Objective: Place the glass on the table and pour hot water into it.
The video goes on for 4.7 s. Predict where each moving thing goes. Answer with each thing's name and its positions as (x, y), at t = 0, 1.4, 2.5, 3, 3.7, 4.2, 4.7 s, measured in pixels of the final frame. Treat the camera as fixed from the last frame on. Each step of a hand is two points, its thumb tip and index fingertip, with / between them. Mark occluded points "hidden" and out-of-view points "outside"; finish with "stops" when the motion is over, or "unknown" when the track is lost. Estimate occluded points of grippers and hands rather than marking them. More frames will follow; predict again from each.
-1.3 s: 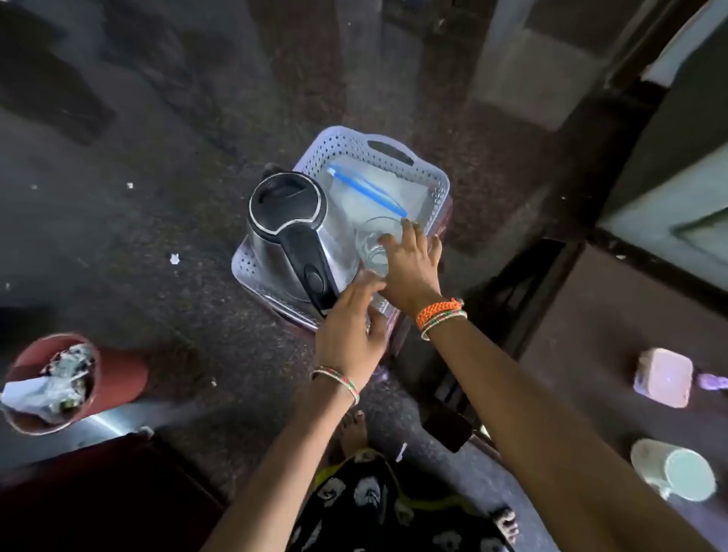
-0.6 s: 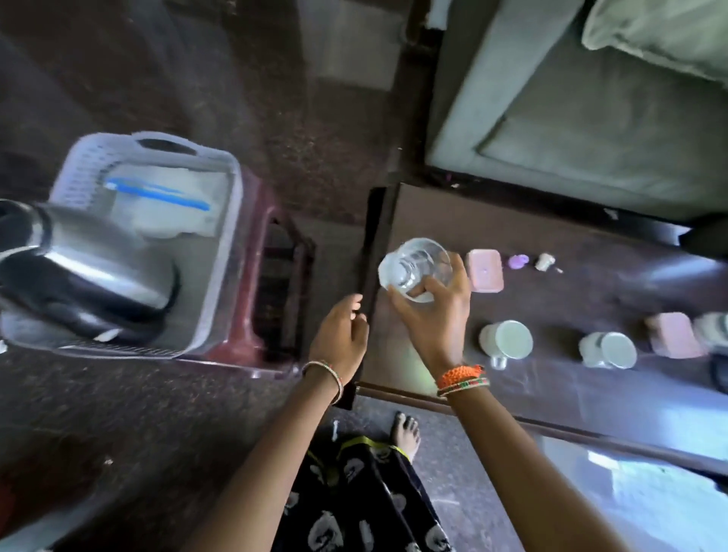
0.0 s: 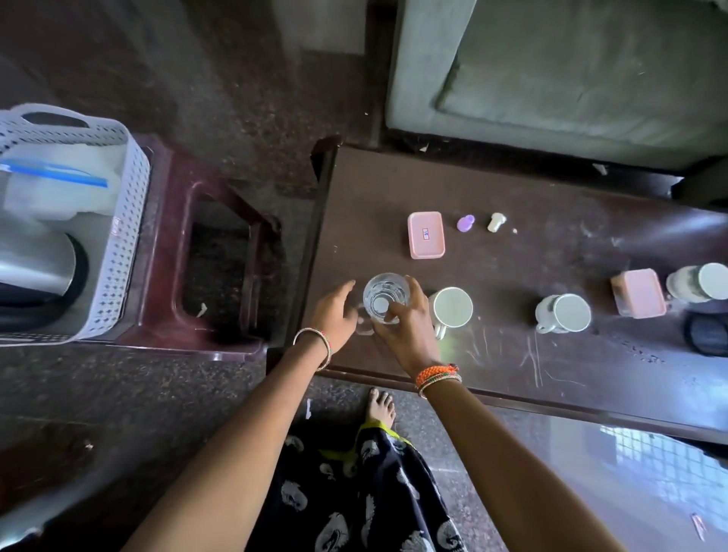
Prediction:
clear drinking glass: (386, 298) (370, 300) (370, 300) (386, 303) (382, 307) (379, 312) (373, 315)
steel electric kettle with black handle: (34, 271) (28, 242) (437, 318) (456, 357) (451, 369) (456, 369) (454, 354)
left hand: (352, 309)/(354, 280) outside (330, 292)/(343, 268) (361, 322)/(373, 299) (350, 327)/(369, 307) (358, 332)/(372, 310) (358, 331)/(367, 299)
right hand: (372, 319)/(384, 316) outside (472, 330)/(509, 381) (506, 374)/(543, 423) (452, 327)/(478, 362) (446, 323)/(472, 356) (424, 296)/(450, 321)

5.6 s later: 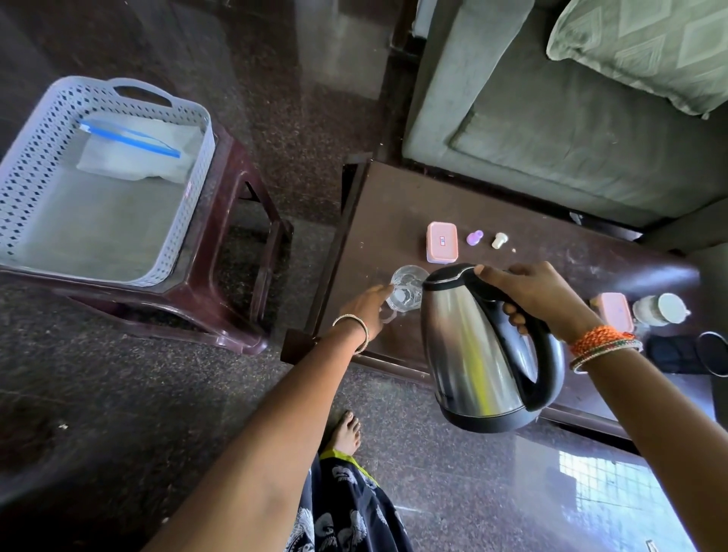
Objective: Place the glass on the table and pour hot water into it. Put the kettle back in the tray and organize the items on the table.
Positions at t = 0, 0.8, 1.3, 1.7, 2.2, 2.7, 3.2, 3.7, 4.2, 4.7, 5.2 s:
steel electric kettle with black handle: (482, 348) (492, 352) (495, 355) (498, 353) (501, 353) (500, 353) (499, 355) (495, 352) (487, 357) (475, 357) (417, 313)
left hand: (379, 314)/(395, 284) (375, 315)/(388, 282) (368, 322)/(391, 284) (369, 323)/(391, 285) (371, 325)/(391, 284) (370, 327)/(391, 285) (364, 327)/(391, 284) (363, 324)/(390, 286) (378, 313)/(391, 288) (391, 316)/(396, 293) (334, 255)/(352, 241)
right hand: (476, 266)/(496, 295) (483, 269)/(505, 297) (482, 270)/(503, 298) (484, 267)/(505, 297) (485, 266)/(507, 295) (481, 269)/(505, 298) (482, 271)/(506, 300) (481, 271)/(500, 301) (494, 294)/(522, 325) (511, 316)/(538, 351) (487, 245)/(487, 283)

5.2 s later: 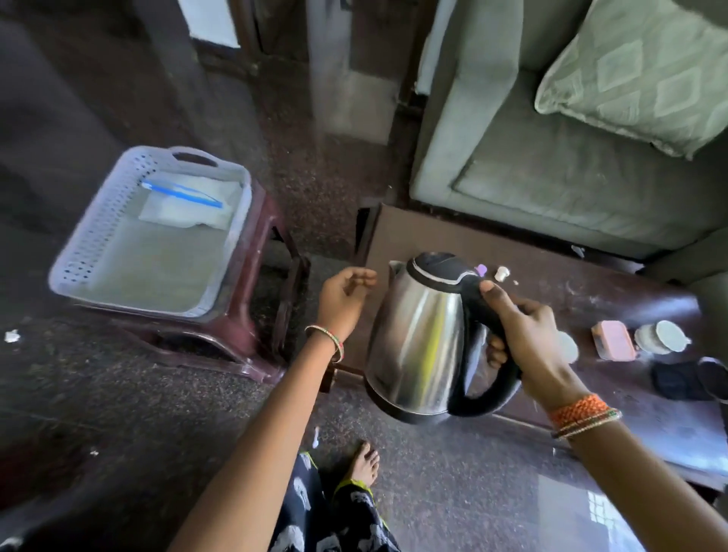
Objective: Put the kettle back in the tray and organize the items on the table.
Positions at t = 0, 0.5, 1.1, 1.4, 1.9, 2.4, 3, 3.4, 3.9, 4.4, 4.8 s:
steel electric kettle with black handle: (430, 339) (208, 229) (128, 224) (134, 243) (139, 240) (142, 261) stops
clear zip bag with blue seal: (185, 203) (185, 203) (185, 203) (185, 203) (185, 203) (185, 203) (194, 202) (201, 207) stops
left hand: (360, 290)/(374, 278) (115, 251)/(122, 227) (73, 267)/(77, 244) (102, 272)/(90, 268) (136, 248)/(145, 251) (218, 208)/(186, 188) (184, 206)/(178, 199) (178, 208)/(185, 203) (248, 233)/(259, 224) (371, 315)/(378, 301) (386, 296)/(392, 281)
right hand: (484, 282)/(487, 312) (206, 149)/(230, 194) (76, 184)/(122, 216) (87, 213)/(121, 233) (127, 219)/(145, 236) (212, 212)/(219, 181) (221, 218)/(229, 216) (230, 223)/(236, 225) (298, 239)/(307, 216) (407, 330)/(422, 304) (411, 324)/(437, 293)

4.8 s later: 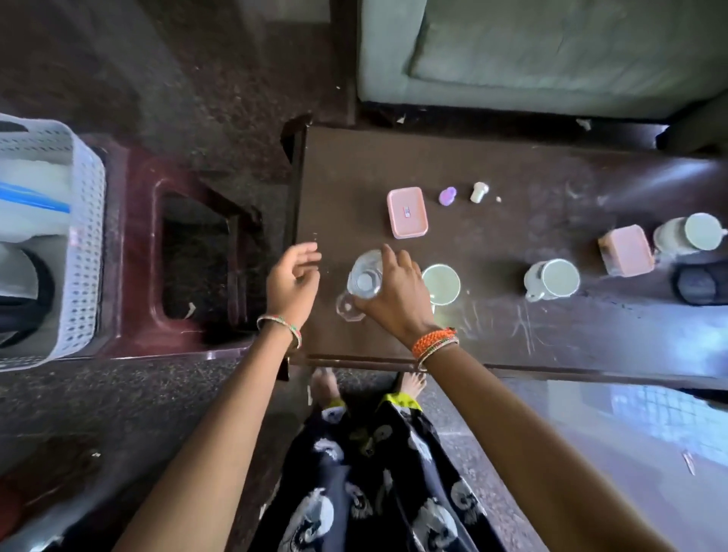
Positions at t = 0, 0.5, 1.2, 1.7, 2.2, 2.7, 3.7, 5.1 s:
clear drinking glass: (369, 275) (533, 190) (529, 161) (529, 169) stops
clear zip bag with blue seal: (34, 203) hidden hidden hidden hidden hidden hidden (13, 203)
black mesh cup: (702, 283) (702, 283) (702, 283) (702, 283) (702, 283) (713, 272) (487, 255) hidden
left hand: (310, 272)/(315, 247) (459, 223)/(452, 175) (517, 195)/(492, 161) (507, 181)/(510, 170) (679, 235)/(687, 220) (592, 232)/(612, 222) (458, 269)/(479, 250) (9, 235)/outside
right hand: (351, 300)/(382, 246) (515, 211)/(560, 172) (521, 176)/(550, 133) (532, 170)/(570, 122) (721, 288)/outside outside (528, 293)/(517, 273) (33, 186)/(40, 177)

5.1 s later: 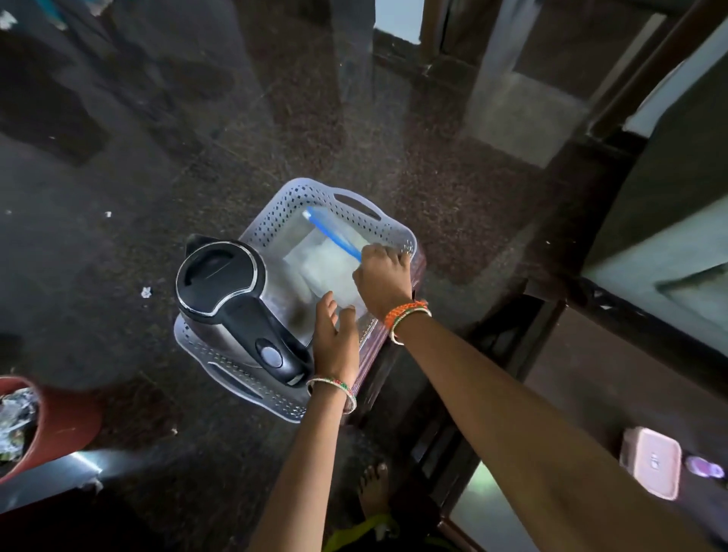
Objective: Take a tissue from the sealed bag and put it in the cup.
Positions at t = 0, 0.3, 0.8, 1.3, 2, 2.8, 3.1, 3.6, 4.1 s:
clear zip bag with blue seal: (332, 259) (394, 213) (693, 514) outside outside outside outside outside outside
left hand: (347, 308)/(333, 291) (372, 263)/(370, 260) (682, 470)/(686, 493) outside outside outside outside outside outside
right hand: (366, 266)/(369, 258) (416, 247)/(413, 234) (727, 535)/(720, 529) outside outside outside outside outside outside

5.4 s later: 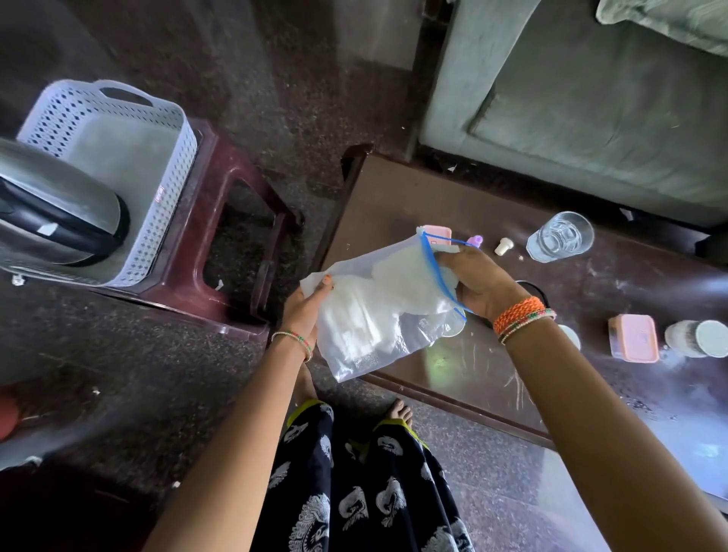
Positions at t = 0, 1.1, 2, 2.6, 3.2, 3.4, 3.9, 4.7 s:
clear zip bag with blue seal: (381, 307) (332, 299) (375, 228) stops
black mesh cup: (535, 295) (535, 295) (535, 295) (535, 295) (535, 295) (535, 295) (535, 295) (522, 302)
white tissue: (412, 279) (407, 291) (386, 237) (404, 261) (491, 330) (513, 334) (536, 302) (525, 304)
left hand: (332, 279)/(336, 283) (297, 300)/(300, 305) (338, 253)/(327, 258) (380, 236)/(387, 239) (467, 316)/(473, 308) (480, 315)/(499, 302) (460, 294)/(471, 283) (517, 293)/(521, 282)
right hand: (423, 253)/(414, 252) (425, 276)/(415, 271) (407, 225)/(404, 220) (427, 237)/(419, 245) (500, 329)/(503, 317) (527, 333)/(527, 320) (564, 304)/(546, 294) (552, 308)/(539, 297)

